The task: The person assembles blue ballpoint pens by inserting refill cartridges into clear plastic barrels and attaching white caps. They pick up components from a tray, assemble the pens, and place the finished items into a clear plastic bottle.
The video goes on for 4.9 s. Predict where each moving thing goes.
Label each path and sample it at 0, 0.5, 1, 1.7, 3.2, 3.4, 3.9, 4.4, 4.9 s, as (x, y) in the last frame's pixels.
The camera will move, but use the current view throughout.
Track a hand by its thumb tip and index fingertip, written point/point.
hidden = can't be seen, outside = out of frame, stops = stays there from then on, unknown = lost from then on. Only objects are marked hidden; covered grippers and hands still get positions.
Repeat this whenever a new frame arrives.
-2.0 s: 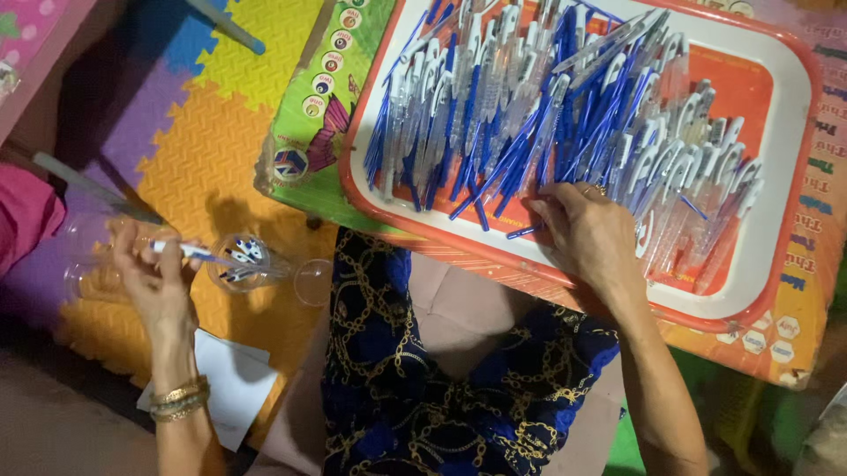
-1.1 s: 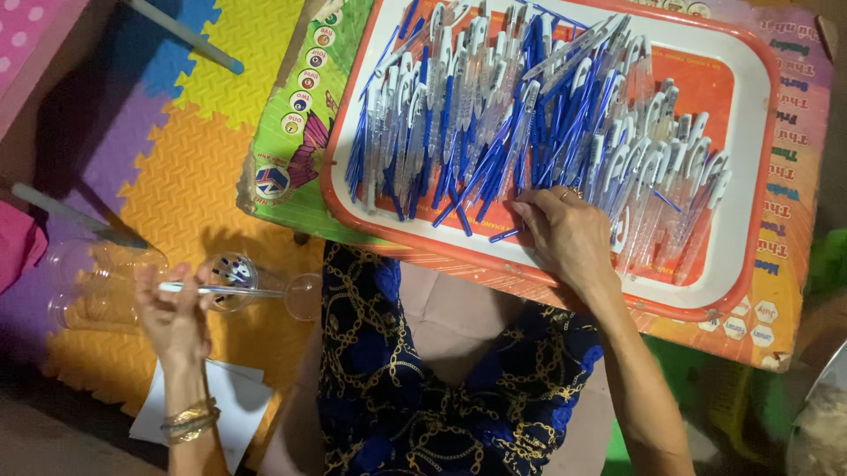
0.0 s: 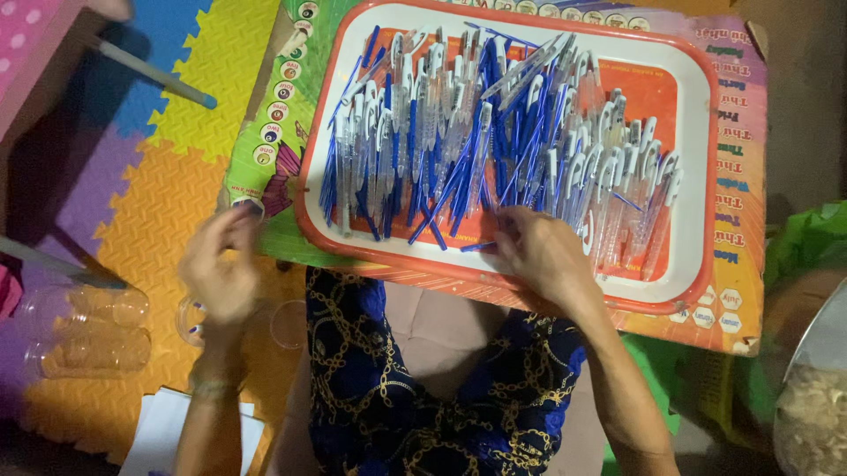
thin blue ink refill: hidden (537, 158) (556, 136) (632, 126) (585, 145) (593, 145) (647, 140) (654, 138) (722, 123)
left hand: (252, 222)/(244, 206) (486, 158)/(481, 140) (487, 148)/(489, 135) (527, 137)/(532, 129) (533, 151)/(544, 133) (533, 134)/(537, 113) (560, 175)/(543, 152) (560, 173)/(558, 145) (579, 165)/(595, 150)
right hand: (499, 237)/(499, 220) (551, 203)/(548, 190) (558, 167)/(554, 160) (591, 137)/(585, 129) (578, 140)/(553, 143) (595, 138)/(573, 135) (656, 131)/(641, 123) (662, 130)/(646, 124) (711, 108)/(695, 113)

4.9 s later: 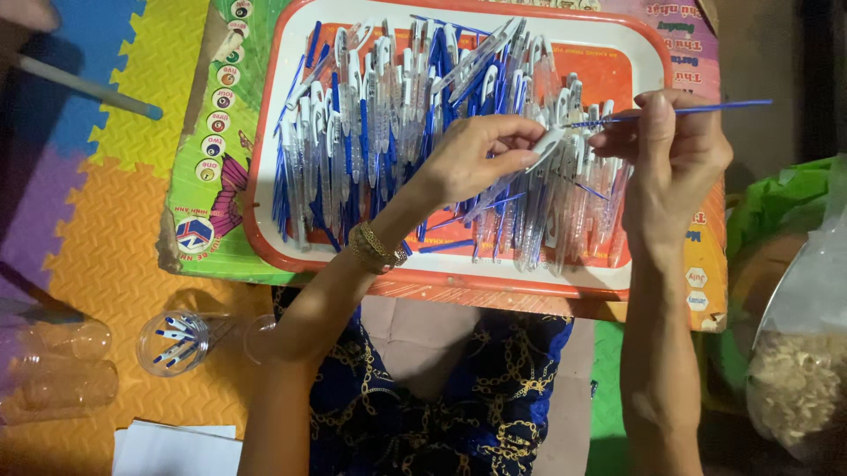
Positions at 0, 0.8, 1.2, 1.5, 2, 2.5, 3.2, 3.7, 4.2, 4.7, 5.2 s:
clear pen barrel with white clip: (513, 178) (516, 171) (504, 161) (494, 147) (478, 133) (465, 124) (484, 150) (484, 158) (488, 163) stops
thin blue ink refill: (668, 112) (631, 86) hidden hidden hidden hidden hidden hidden hidden hidden hidden
short blue pen plunger: (446, 246) (446, 246) (446, 246) (446, 246) (443, 248) (523, 161) (580, 95) (568, 100) (560, 102) stops
left hand: (534, 162)/(549, 144) (534, 163)/(558, 133) (523, 147)/(547, 113) (501, 128)/(512, 72) (485, 104)/(489, 57) (479, 108)/(492, 72) (494, 130)/(517, 113) (498, 133)/(522, 121) (503, 142)/(525, 136) stops
right hand: (656, 99)/(642, 103) (585, 95)/(580, 104) (627, 63)/(613, 59) (553, 167)/(553, 174) (469, 264)/(441, 234) (531, 181)/(528, 162) (615, 64)/(621, 91) (589, 65)/(600, 99) (579, 67)/(581, 61) (580, 66)/(594, 72) (595, 61)/(603, 70)

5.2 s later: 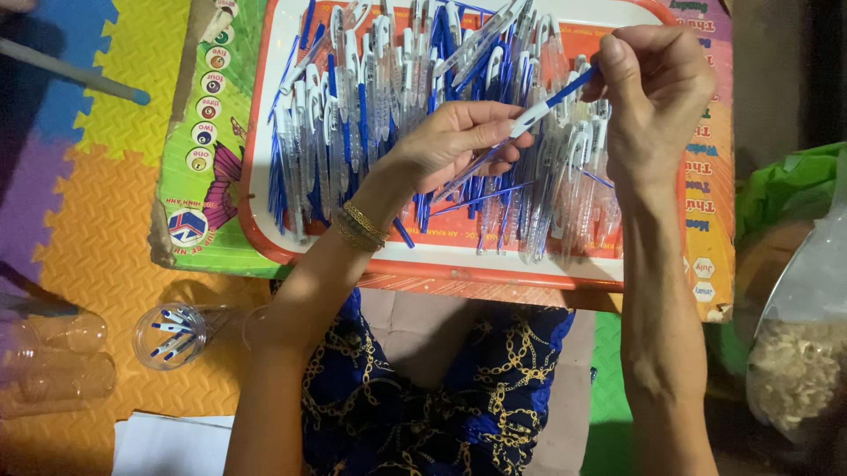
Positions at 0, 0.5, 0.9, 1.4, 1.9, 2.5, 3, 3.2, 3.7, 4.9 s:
short blue pen plunger: (573, 86) (572, 89) (569, 90) (569, 87) (569, 86) (561, 85) (551, 98) (559, 99) (549, 99) (550, 104)
right hand: (612, 39)/(619, 48) (592, 40)/(618, 53) (588, 44)/(607, 61) (584, 30)/(606, 54) (584, 33)/(599, 55) (586, 40)/(582, 55) (574, 64)/(567, 73) (580, 61)/(578, 68) (557, 66)/(563, 81) (554, 89)/(556, 92)

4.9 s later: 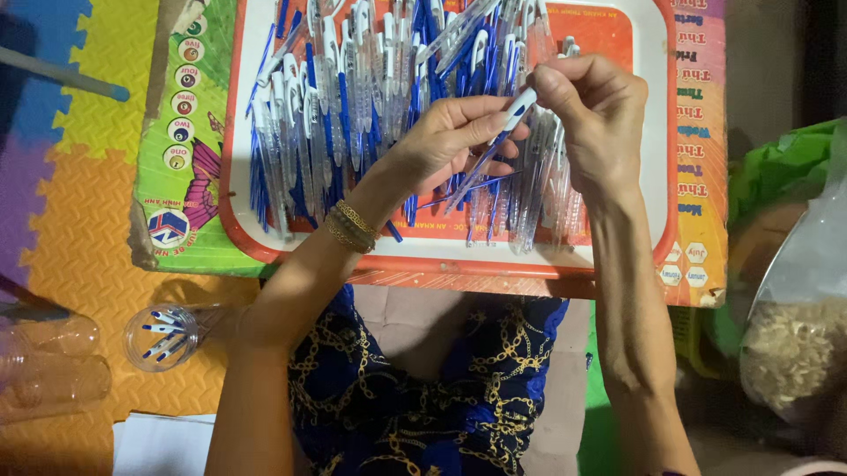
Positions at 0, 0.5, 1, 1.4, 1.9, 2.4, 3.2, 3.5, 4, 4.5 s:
short blue pen plunger: (535, 89) (534, 77) (533, 66) (536, 66) (537, 76) (533, 76) (538, 73) (538, 90) (530, 73) (523, 57)
right hand: (538, 73)/(541, 76) (528, 85)/(534, 97) (541, 46)/(535, 54) (550, 57)/(543, 55) (540, 59)/(547, 73) (538, 68)/(540, 76) (551, 66)/(540, 60) (544, 70)/(555, 87) (542, 64)/(538, 92) (566, 56)/(541, 31)

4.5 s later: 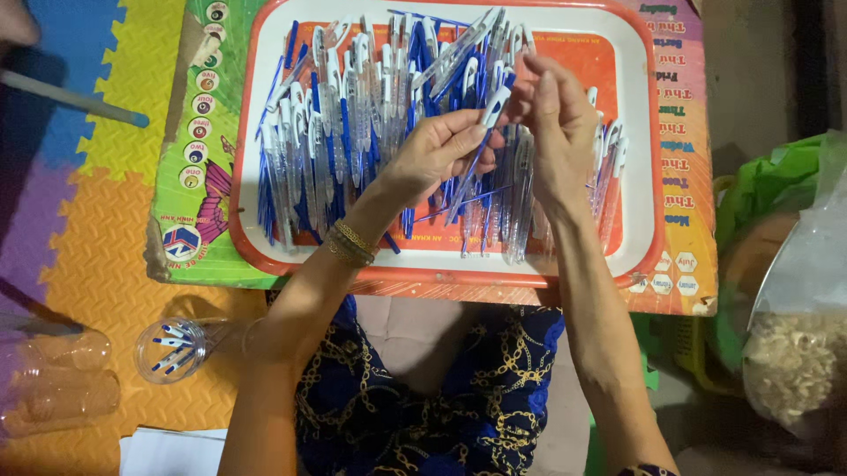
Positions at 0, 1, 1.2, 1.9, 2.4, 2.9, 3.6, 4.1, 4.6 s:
clear pen barrel with white clip: (478, 152) (479, 160) (455, 126) (70, 372) hidden hidden hidden hidden hidden
short blue pen plunger: (510, 82) (505, 86) (362, 173) outside hidden hidden hidden hidden hidden
left hand: (483, 133)/(504, 121) (486, 137)/(504, 125) (458, 117)/(475, 104) (53, 372)/(36, 386) (132, 327)/(80, 327) (398, 166)/(398, 160) (427, 184)/(420, 175) (423, 183)/(418, 158) (450, 179)/(454, 169)
right hand: (544, 80)/(523, 58) (528, 86)/(522, 66) (545, 81)/(530, 70) (424, 201)/(434, 170) (422, 187)/(427, 175) (439, 177)/(437, 175) (468, 256)/(463, 250) (479, 252)/(474, 240) (449, 195)/(455, 181)

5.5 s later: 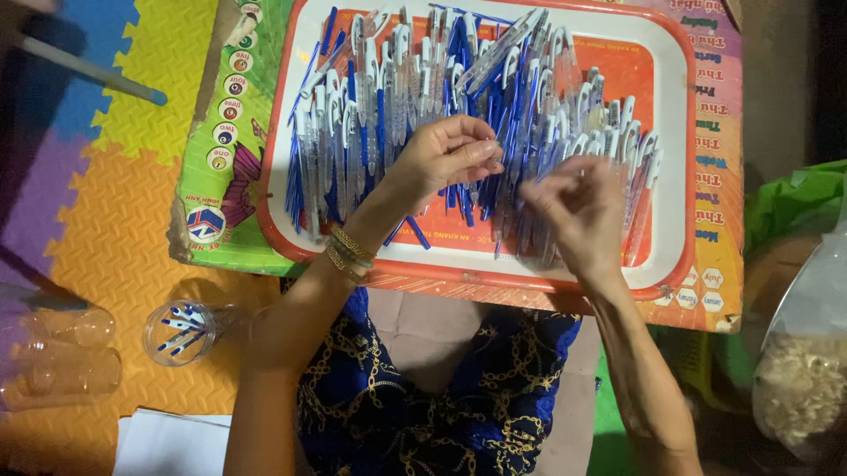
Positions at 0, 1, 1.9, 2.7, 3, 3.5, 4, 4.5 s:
thin blue ink refill: hidden (574, 162) (588, 166) (691, 140) (700, 143) (693, 116) (702, 72) hidden
clear pen barrel with white clip: (500, 50) (500, 50) (503, 45) (517, 127) (526, 143) (541, 165) (546, 164) (553, 127)
left hand: (493, 143)/(495, 135) (495, 155)/(494, 150) (484, 58)/(485, 64) (472, 150)/(485, 140) (487, 158)/(498, 148) (502, 185)/(511, 187) (511, 187)/(531, 184) (510, 162)/(538, 158)
right hand: (521, 186)/(554, 165) (516, 156)/(532, 154) (561, 155)/(543, 150) (648, 116)/(624, 112) (643, 124)/(620, 123) (633, 124)/(631, 106) (637, 81)/(782, 12) (619, 98)/(606, 67)

